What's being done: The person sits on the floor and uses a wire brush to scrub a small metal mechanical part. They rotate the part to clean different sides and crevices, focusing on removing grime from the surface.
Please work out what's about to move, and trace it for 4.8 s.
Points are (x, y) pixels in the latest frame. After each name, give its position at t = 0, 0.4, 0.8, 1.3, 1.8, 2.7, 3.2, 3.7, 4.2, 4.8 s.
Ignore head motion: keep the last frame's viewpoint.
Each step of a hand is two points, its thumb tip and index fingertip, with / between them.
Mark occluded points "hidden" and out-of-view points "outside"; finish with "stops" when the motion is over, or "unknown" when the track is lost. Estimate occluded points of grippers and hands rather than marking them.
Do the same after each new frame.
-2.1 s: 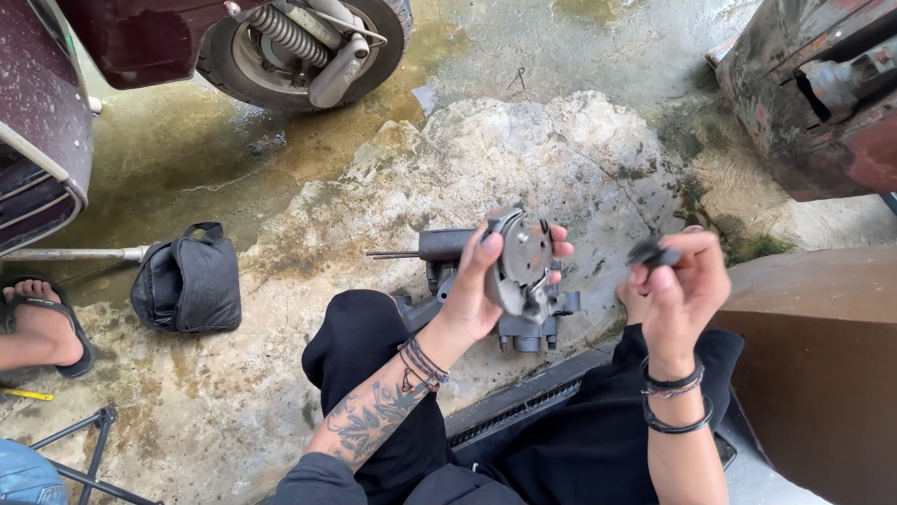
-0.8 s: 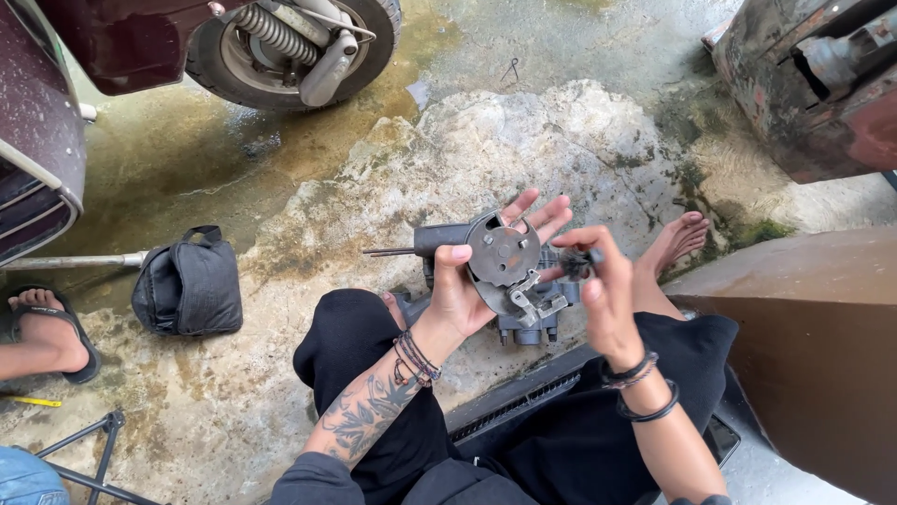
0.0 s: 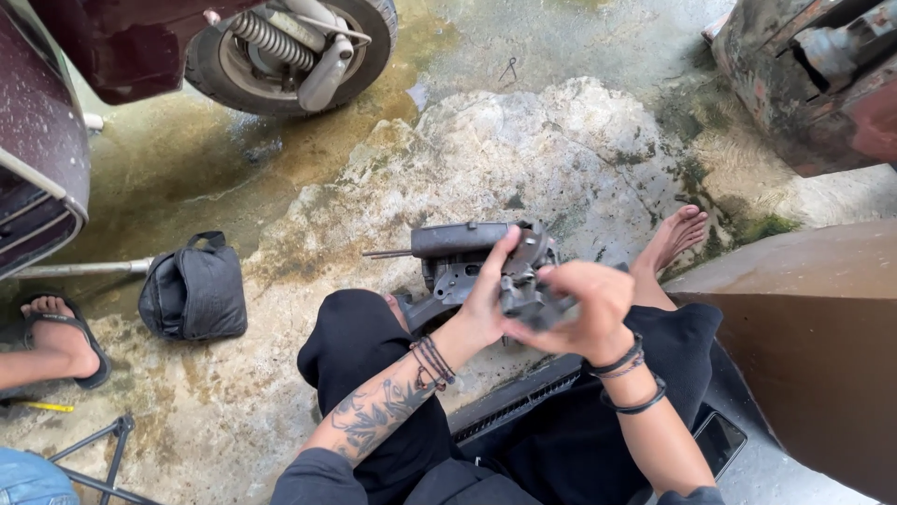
small round metal gear selector housing: (526, 274) (519, 272) (520, 279) (531, 296) (521, 296) (517, 302) (520, 305) (523, 301) (519, 298) (514, 302)
black-handled wire brush: (568, 299) (592, 256) (590, 271) (614, 268) (629, 250) (624, 263) (625, 267) (647, 260) (620, 279) (635, 262)
left hand: (515, 235)/(551, 245) (516, 233)/(526, 232) (525, 245)/(533, 246) (529, 254)/(561, 251) (522, 255)/(556, 243) (527, 258)/(574, 233) (527, 257)/(570, 231) (534, 261)/(561, 216) (529, 256)/(559, 212) (522, 259)/(545, 210)
right hand: (516, 332)/(540, 275) (570, 266)/(575, 250) (550, 302)/(569, 272) (551, 314)/(578, 279) (548, 292)/(582, 263) (550, 306)/(583, 272) (557, 298)/(592, 266) (562, 313)/(597, 272) (537, 333)/(573, 294) (554, 311)/(588, 273)

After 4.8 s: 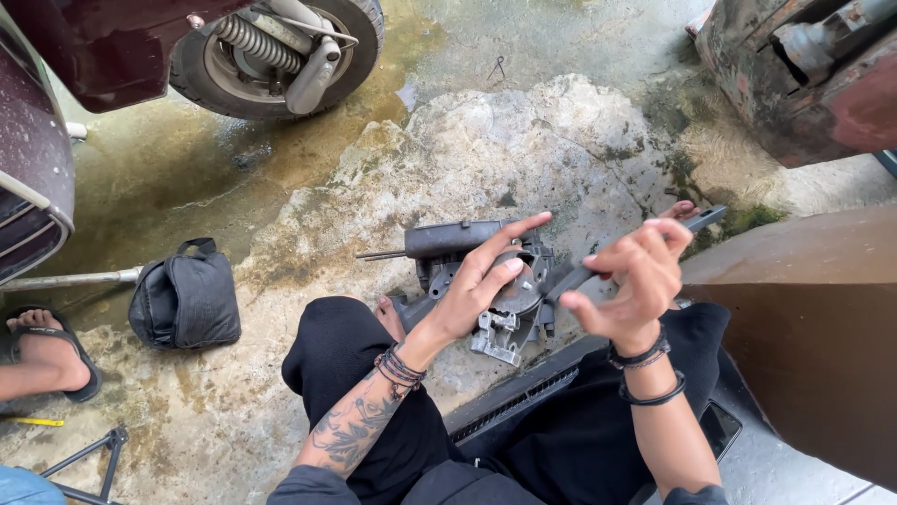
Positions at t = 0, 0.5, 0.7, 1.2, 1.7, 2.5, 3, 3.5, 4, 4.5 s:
small round metal gear selector housing: (512, 299) (510, 294) (510, 305) (501, 260) (481, 267) (482, 268) (507, 286) (461, 280) (506, 281) (468, 237)
black-handled wire brush: (631, 255) (601, 285) (634, 255) (591, 232) (545, 277) (585, 290) (597, 324) (604, 296) (592, 356) (574, 328)
left hand: (519, 255)/(540, 206) (516, 255)/(528, 198) (527, 270)/(535, 197) (493, 238)/(510, 205) (470, 253)/(483, 205) (511, 280)/(482, 235) (536, 310)/(517, 262) (474, 295)/(449, 240) (529, 318)/(533, 239) (494, 272)/(486, 192)
right hand: (552, 306)/(584, 268) (524, 335)/(557, 294) (557, 303)/(588, 265) (605, 235)/(603, 225) (550, 285)/(554, 262) (524, 288)/(523, 299) (541, 308)/(545, 312) (599, 304)/(593, 286) (564, 324)/(573, 321) (565, 318)/(570, 317)

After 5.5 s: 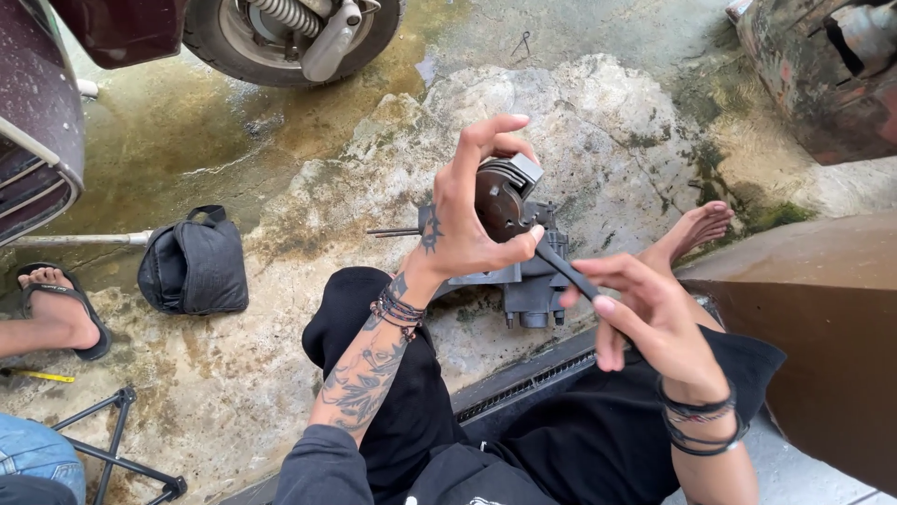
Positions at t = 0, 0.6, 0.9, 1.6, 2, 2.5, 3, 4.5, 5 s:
small round metal gear selector housing: (505, 196) (482, 195) (488, 202) (498, 204) (525, 241) (459, 187) (484, 199) (487, 199) (496, 192)
black-handled wire brush: (586, 288) (795, 330) (840, 276) (579, 256) (566, 265) (552, 228) (566, 261) (554, 244) (550, 251)
left hand: (539, 227)/(521, 124) (520, 222)/(489, 121) (522, 227)/(497, 123) (538, 231)/(508, 129) (532, 264)/(564, 185) (486, 192)/(458, 122) (515, 211)/(494, 148) (450, 151)/(464, 136) (458, 155)/(461, 142)
right hand: (595, 304)/(569, 270) (743, 358)/(776, 362) (793, 303)/(806, 307) (578, 254)/(558, 264) (543, 249)/(541, 281) (563, 245)/(548, 250) (558, 245)/(547, 249) (530, 243)/(548, 261) (526, 249)/(543, 254)

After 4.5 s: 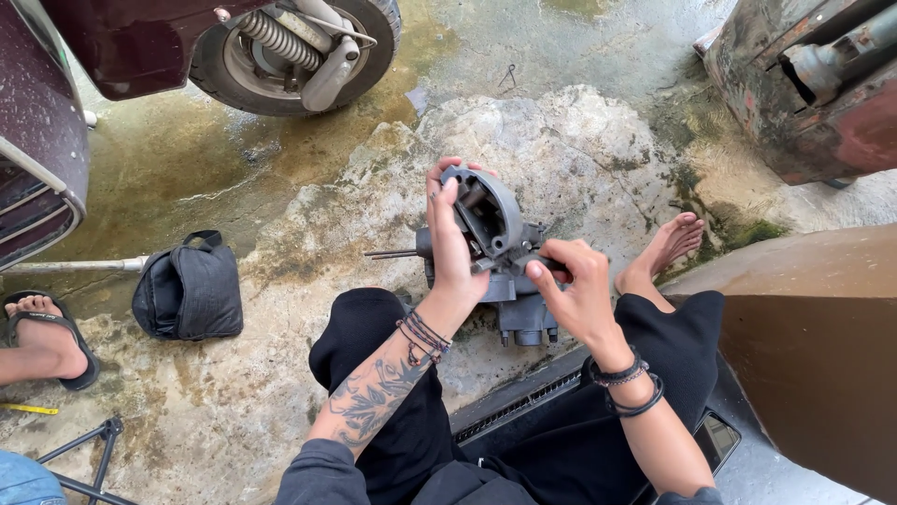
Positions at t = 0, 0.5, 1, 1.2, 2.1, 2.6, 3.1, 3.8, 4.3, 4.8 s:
small round metal gear selector housing: (486, 220) (493, 214) (506, 209) (515, 217) (504, 212) (500, 203) stops
black-handled wire brush: (549, 262) (545, 268) (589, 257) (600, 259) (584, 262) (578, 250) (582, 247) (581, 246) (625, 240) (601, 233)
left hand: (451, 177)/(464, 163) (458, 180)/(460, 168) (480, 181)/(479, 164) (498, 190)/(491, 169) (500, 192)/(475, 174) (513, 207)/(482, 164) (512, 206)/(483, 173) (502, 205)/(479, 175) (512, 209)/(476, 170) (526, 228)/(480, 177)
right hand: (527, 261)/(544, 278) (523, 267)/(539, 272) (530, 270)/(559, 257) (544, 273)/(573, 261) (556, 267)/(576, 265) (568, 249)/(571, 257) (578, 242)/(576, 252) (574, 241)/(570, 251) (612, 234)/(601, 243) (600, 229)/(594, 240)

